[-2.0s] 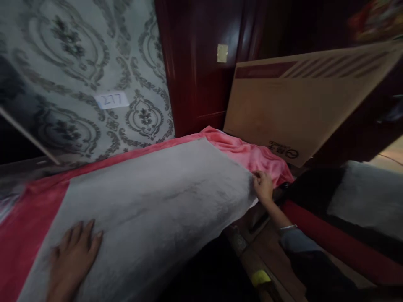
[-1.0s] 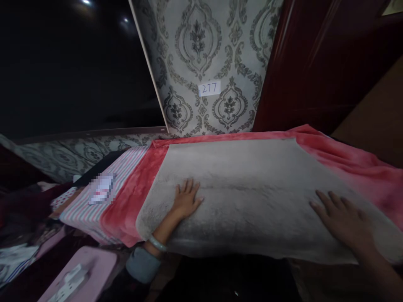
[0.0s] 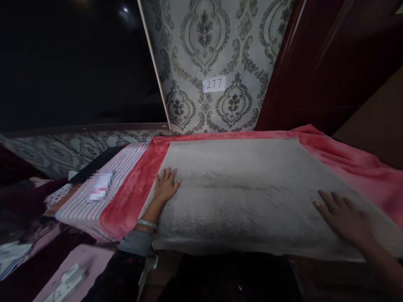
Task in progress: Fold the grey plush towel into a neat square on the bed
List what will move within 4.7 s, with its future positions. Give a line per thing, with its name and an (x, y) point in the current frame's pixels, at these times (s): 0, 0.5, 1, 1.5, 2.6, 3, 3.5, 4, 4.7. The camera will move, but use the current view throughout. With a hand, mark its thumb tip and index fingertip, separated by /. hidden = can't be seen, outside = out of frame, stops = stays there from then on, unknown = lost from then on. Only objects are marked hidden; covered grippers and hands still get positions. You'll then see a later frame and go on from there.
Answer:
grey plush towel: (244, 191) (241, 189) (227, 188) (222, 184) (239, 188) (245, 189) (248, 192) (247, 190) (239, 189)
left hand: (179, 180)/(175, 170) (178, 180)/(175, 170) (177, 179)/(174, 169) (176, 176)/(173, 167) (181, 178)/(177, 169) (227, 193)/(224, 178) (243, 218)/(246, 198) (178, 188)/(175, 176) (172, 183)/(164, 174)
right hand: (314, 201)/(315, 192) (200, 198)/(196, 184) (230, 188)/(227, 175) (280, 178)/(280, 167) (292, 187)/(293, 178) (293, 189)/(292, 179) (295, 191)/(293, 180) (295, 194)/(292, 178) (295, 189)/(295, 180)

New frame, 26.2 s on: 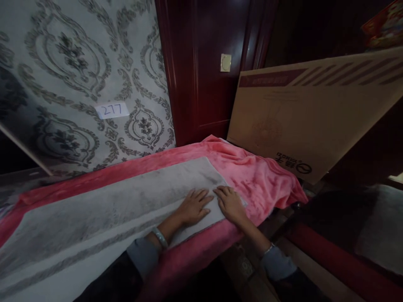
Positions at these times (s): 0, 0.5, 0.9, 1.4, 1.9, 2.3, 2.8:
grey plush towel: (129, 218) (131, 213) (133, 212) (139, 207) (137, 212) (136, 219) (140, 217)
left hand: (208, 209)/(212, 197) (211, 196)/(214, 185) (202, 175)/(203, 168) (212, 178)/(214, 169) (207, 188)/(211, 177) (181, 171)/(181, 165) (164, 195)/(166, 184)

